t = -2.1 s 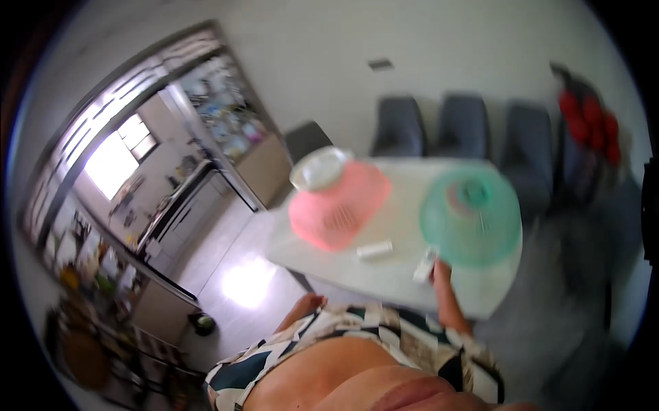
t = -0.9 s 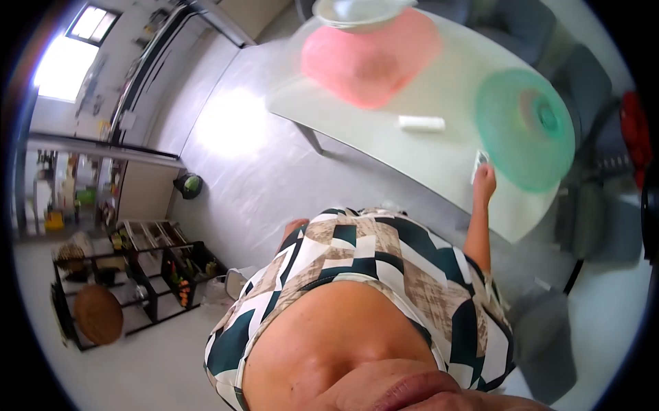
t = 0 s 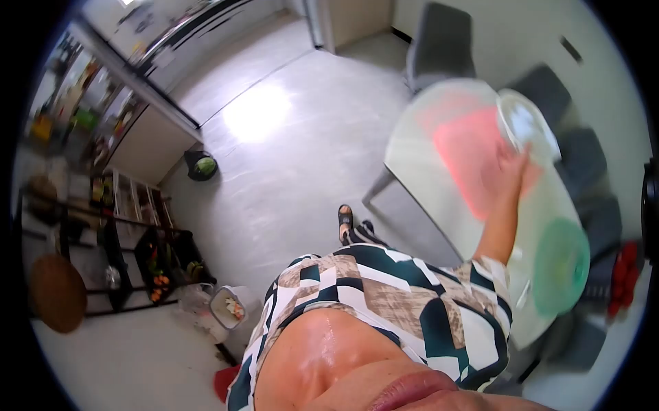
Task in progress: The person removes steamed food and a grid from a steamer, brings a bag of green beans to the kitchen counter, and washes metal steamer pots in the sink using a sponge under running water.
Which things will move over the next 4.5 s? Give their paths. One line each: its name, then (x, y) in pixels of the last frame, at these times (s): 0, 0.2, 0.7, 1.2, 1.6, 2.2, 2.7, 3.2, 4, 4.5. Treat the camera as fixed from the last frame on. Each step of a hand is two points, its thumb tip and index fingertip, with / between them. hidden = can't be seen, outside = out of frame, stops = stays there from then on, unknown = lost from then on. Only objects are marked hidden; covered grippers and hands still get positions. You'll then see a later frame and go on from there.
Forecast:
white plastic colander: (526, 127) (523, 127) (275, 44) (222, 40) (237, 30) (226, 13) outside outside outside outside
white cloth: (527, 125) (526, 126) (280, 41) (222, 42) (236, 32) (224, 15) outside outside outside outside
left hand: (277, 295)/(279, 295) (272, 262)/(274, 262) (236, 118)/(239, 121) (220, 62)/(224, 63) (233, 46)/(235, 49) (227, 20)/(229, 22) outside outside stops
right hand: (530, 142)/(513, 143) (518, 134)/(516, 140) (304, 57)/(307, 56) (247, 35)/(248, 38) (289, 13)/(290, 14) outside outside outside outside outside

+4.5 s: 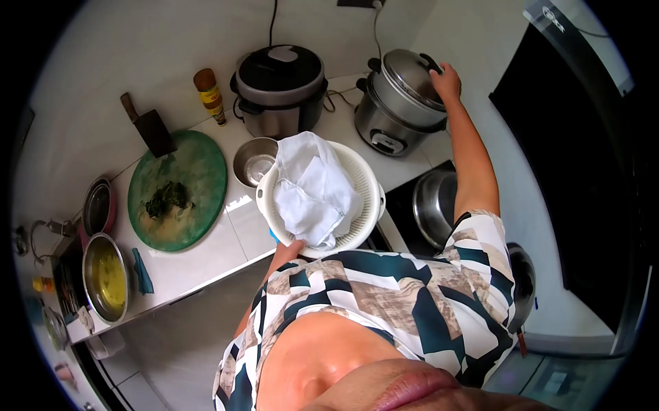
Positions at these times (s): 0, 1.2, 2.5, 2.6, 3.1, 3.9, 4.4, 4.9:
white plastic colander: (320, 198) (344, 176) (341, 172) stops
white cloth: (314, 190) (338, 173) (339, 168) stops
perforated metal steamer pot: (408, 96) (408, 96) (445, 129) (445, 129) (467, 178) (467, 200) stops
steel lid with black handle: (416, 78) (417, 80) (452, 116) (454, 115) (482, 166) (484, 191) (483, 149) (398, 98)
left hand: (303, 242)/(300, 231) (331, 200)/(330, 205) (300, 175)/(300, 179) (304, 175)/(303, 178) (309, 183)/(304, 182) (315, 193)/(305, 185) (312, 201)/(304, 191) (318, 200)/(313, 191)
right hand: (433, 69)/(442, 64) (466, 104)/(462, 109) (482, 158)/(479, 159) (481, 159)/(479, 159) (490, 215)/(488, 213) (501, 193)/(506, 198) (498, 143)/(503, 149) (408, 88)/(414, 83)

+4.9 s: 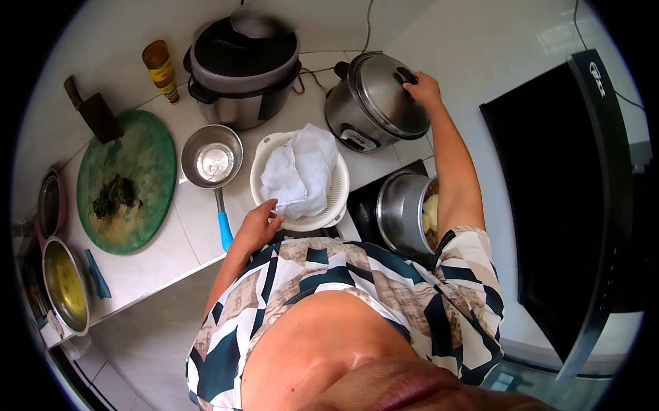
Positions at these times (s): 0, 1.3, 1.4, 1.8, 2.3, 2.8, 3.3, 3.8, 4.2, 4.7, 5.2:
white cloth: (300, 173) (300, 173) (300, 173) (300, 173) (306, 160) (296, 131) (304, 158) (307, 144) (281, 131) (295, 158) (356, 113)
steel lid with black handle: (391, 95) (430, 117) stops
large round steamed bun: (431, 213) (431, 213) (431, 213) (435, 198) (480, 206) (367, 193) (349, 190) (330, 187) (314, 185) stops
small piece of steamed bun: (427, 215) (427, 215) (427, 215) (427, 215) (427, 215) (427, 215) (427, 215) (430, 210) (392, 184) (343, 186) (343, 186)
left hand: (280, 218)/(275, 203) (291, 195)/(286, 182) (298, 195)/(294, 181) (307, 226)/(299, 208) (326, 200)/(332, 175) (315, 123)/(317, 116) (310, 185)/(306, 173) (315, 142)/(323, 132) (269, 137)/(275, 112) (310, 157)/(314, 148) (335, 91)/(333, 85)
right hand: (405, 84)/(413, 79) (472, 211)/(475, 210) (462, 214)/(469, 212) (434, 206)/(455, 193) (502, 215)/(491, 201) (405, 190)/(379, 178) (385, 197)/(381, 191) (433, 212)/(436, 206) (398, 189)/(398, 177) (343, 176)/(339, 168) (449, 141)/(447, 134)

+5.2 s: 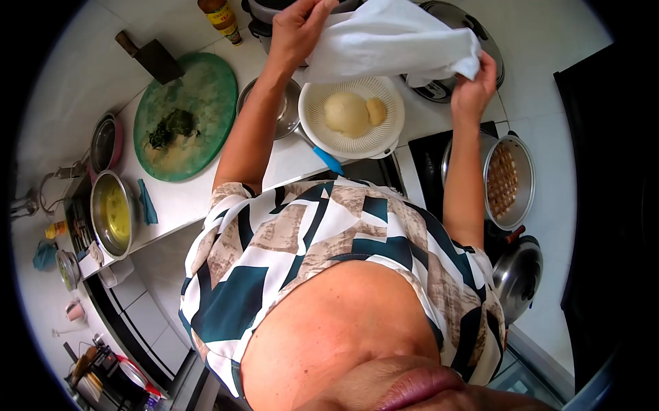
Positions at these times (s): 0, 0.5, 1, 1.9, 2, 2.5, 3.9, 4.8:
white plastic colander: (351, 112) (351, 112) (351, 112) (351, 112) (351, 112) (351, 112) (402, 128) (599, 297)
white cloth: (389, 43) (357, 110) (353, 117) (359, 128) (357, 127) (350, 128) (412, 142) (603, 296)
steel ladle with blue handle: (270, 107) (270, 107) (270, 107) (270, 107) (270, 107) (270, 107) (264, 80) (271, 81)
left hand: (328, 3)/(331, 1) (332, 107)/(328, 88) (339, 64)/(336, 57) (352, 141)/(339, 107) (352, 140)/(340, 109) (353, 126)/(349, 101) (266, 107)/(276, 109) (316, 188)/(320, 191)
right hand: (476, 57)/(473, 51) (397, 122)/(395, 113) (360, 133)/(367, 126) (357, 115)/(364, 100) (359, 112)/(365, 101) (348, 96)/(348, 86) (402, 156)/(399, 150) (488, 180)/(461, 171)

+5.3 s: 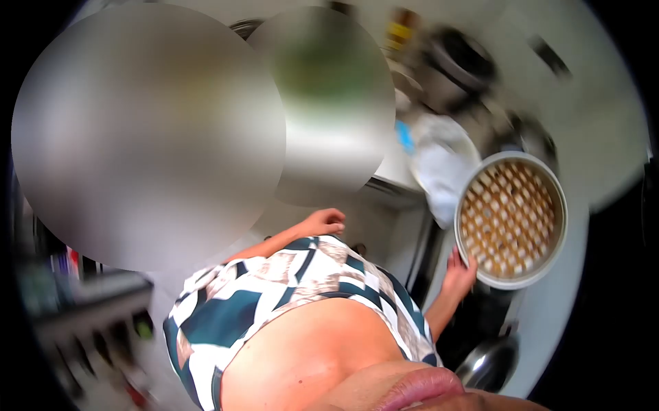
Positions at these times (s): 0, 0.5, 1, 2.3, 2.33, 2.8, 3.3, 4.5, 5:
perforated metal steamer pot: (511, 220) (364, 101) (543, 251) (532, 178) (533, 177) (528, 169) (530, 155) (503, 129) (482, 89)
round bamboo steamer grid: (508, 220) (356, 107) (543, 251) (530, 170) (530, 168) (536, 163) (548, 221) (519, 191) (500, 158)
left hand: (342, 226)/(343, 219) (283, 91)/(288, 89) (507, 236)/(498, 213) (487, 168)/(481, 157) (488, 167)/(482, 157) (488, 164)/(481, 150) (480, 153)/(484, 134) (457, 128)/(453, 117) (440, 95)/(436, 88)
right hand: (472, 256)/(470, 248) (388, 160)/(379, 160) (545, 262)/(536, 259) (562, 172)/(559, 172) (563, 173)/(560, 174) (575, 184)/(572, 185) (591, 218)/(587, 219) (556, 203)/(553, 200) (555, 155)/(548, 146)

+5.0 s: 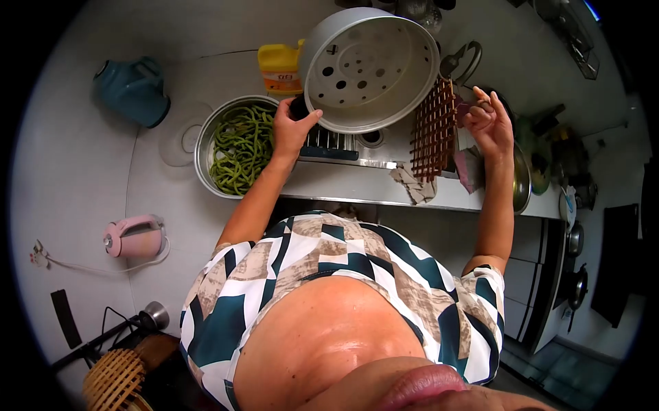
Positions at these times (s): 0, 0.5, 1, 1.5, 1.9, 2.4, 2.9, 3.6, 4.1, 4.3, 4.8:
perforated metal steamer pot: (369, 71) (412, 53) (467, 71) (489, 86) (445, 75) (395, 59) (335, 52) (258, 59) (300, 93) (293, 79) (256, 67)
round bamboo steamer grid: (433, 128) (456, 154) (444, 166) (435, 147) (428, 157) (459, 152) (440, 129) (318, 5) outside outside outside
left hand: (318, 111)/(303, 102) (358, 104)/(338, 91) (412, 108)/(390, 86) (435, 124)/(417, 99) (397, 116)/(372, 98) (345, 106)/(322, 94) (282, 111)/(261, 100) (228, 117)/(218, 113) (259, 119)/(258, 115) (252, 110)/(248, 101) (227, 108)/(226, 103)
right hand: (493, 97)/(480, 89) (494, 107)/(489, 114) (458, 96)/(457, 95) (441, 75)/(439, 76) (460, 92)/(457, 97) (490, 111)/(484, 102) (506, 57)/(510, 29) unknown

